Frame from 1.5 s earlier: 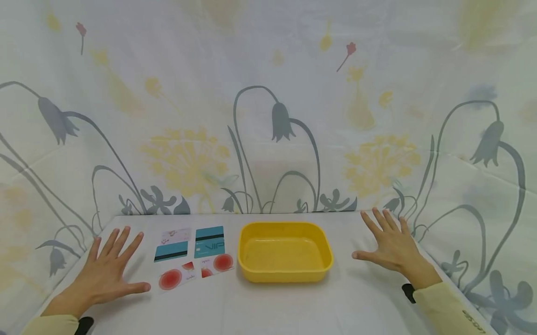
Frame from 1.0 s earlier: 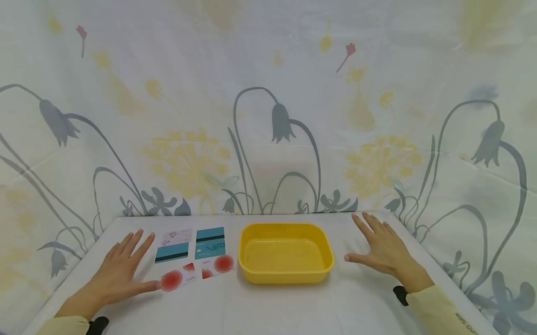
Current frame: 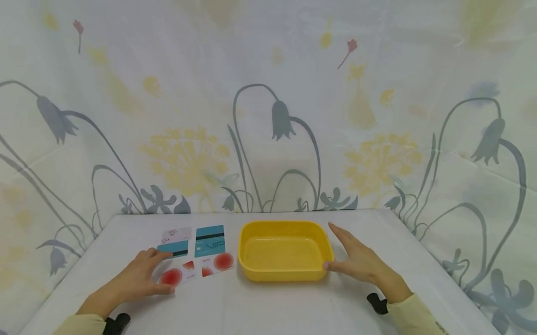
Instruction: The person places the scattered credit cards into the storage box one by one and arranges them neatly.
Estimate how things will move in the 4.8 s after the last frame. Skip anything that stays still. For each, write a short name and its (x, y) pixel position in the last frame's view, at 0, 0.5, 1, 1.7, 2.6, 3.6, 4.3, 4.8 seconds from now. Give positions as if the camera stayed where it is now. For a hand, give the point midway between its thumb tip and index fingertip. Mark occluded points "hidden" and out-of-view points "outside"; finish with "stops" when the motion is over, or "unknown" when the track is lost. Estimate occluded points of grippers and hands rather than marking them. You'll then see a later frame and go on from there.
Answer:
red and white card: (178, 274) (178, 274) (178, 274) (177, 272) (176, 272) (183, 265) (211, 248) (238, 242)
left hand: (179, 272) (179, 275) (178, 277) (176, 276) (179, 276) (187, 267) (216, 250) (240, 245)

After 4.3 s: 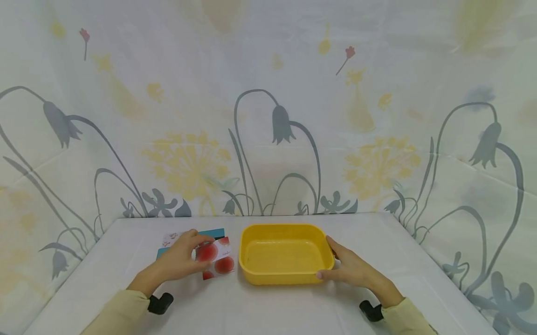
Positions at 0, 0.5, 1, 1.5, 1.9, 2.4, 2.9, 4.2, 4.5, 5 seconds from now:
red and white card: (212, 250) (238, 245) (256, 244) (268, 240) (280, 238) (293, 241) (298, 246) (303, 251) stops
left hand: (217, 252) (241, 247) (259, 246) (271, 241) (282, 240) (294, 243) (299, 247) (302, 254) (302, 254) (296, 240)

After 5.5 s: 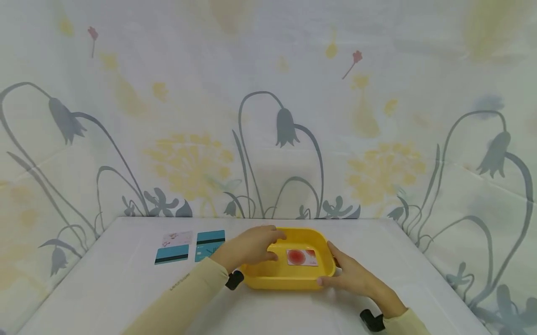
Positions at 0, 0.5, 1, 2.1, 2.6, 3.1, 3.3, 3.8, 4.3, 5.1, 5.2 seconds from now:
left hand: (285, 249) (269, 259) (244, 255) (218, 268) (218, 269) (218, 270) (219, 271) (215, 275) stops

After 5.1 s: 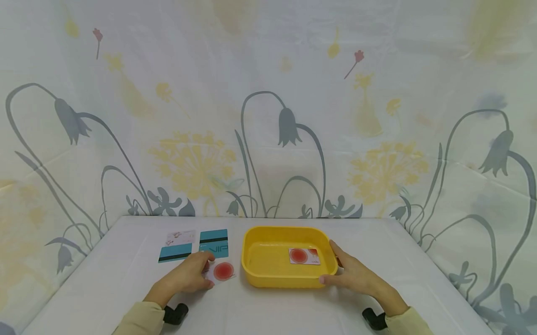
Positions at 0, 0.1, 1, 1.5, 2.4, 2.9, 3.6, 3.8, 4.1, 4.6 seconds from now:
red and white card: (219, 272) (219, 272) (220, 272) (220, 274) (218, 268) (219, 252) (250, 240) (256, 240) (261, 241) (269, 245)
left hand: (218, 273) (217, 274) (217, 275) (221, 278) (219, 271) (219, 253) (249, 243) (255, 242) (262, 242) (270, 245)

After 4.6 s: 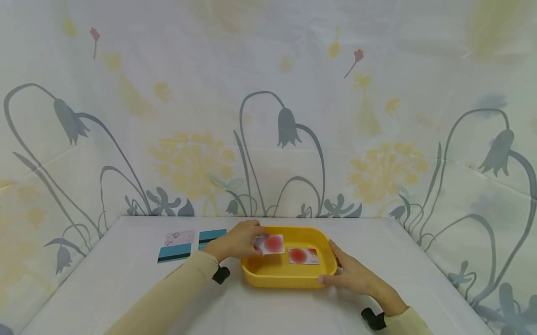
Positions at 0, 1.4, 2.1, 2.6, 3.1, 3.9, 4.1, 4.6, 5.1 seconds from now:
red and white card: (268, 245) (275, 254) stops
left hand: (269, 245) (275, 255) (274, 256) (275, 253) (273, 248) (255, 244) (246, 243) (228, 246) (219, 248)

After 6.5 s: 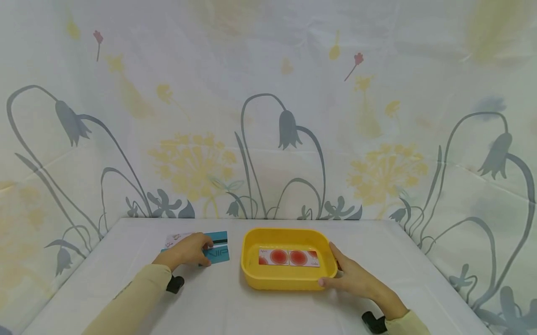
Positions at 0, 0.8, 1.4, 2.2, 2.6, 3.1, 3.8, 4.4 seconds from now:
teal VIP card: (216, 255) (216, 255) (216, 255) (216, 256) (215, 256) (216, 256) (219, 243) (237, 238)
left hand: (215, 255) (215, 256) (217, 255) (217, 257) (217, 257) (219, 256) (221, 244) (239, 239)

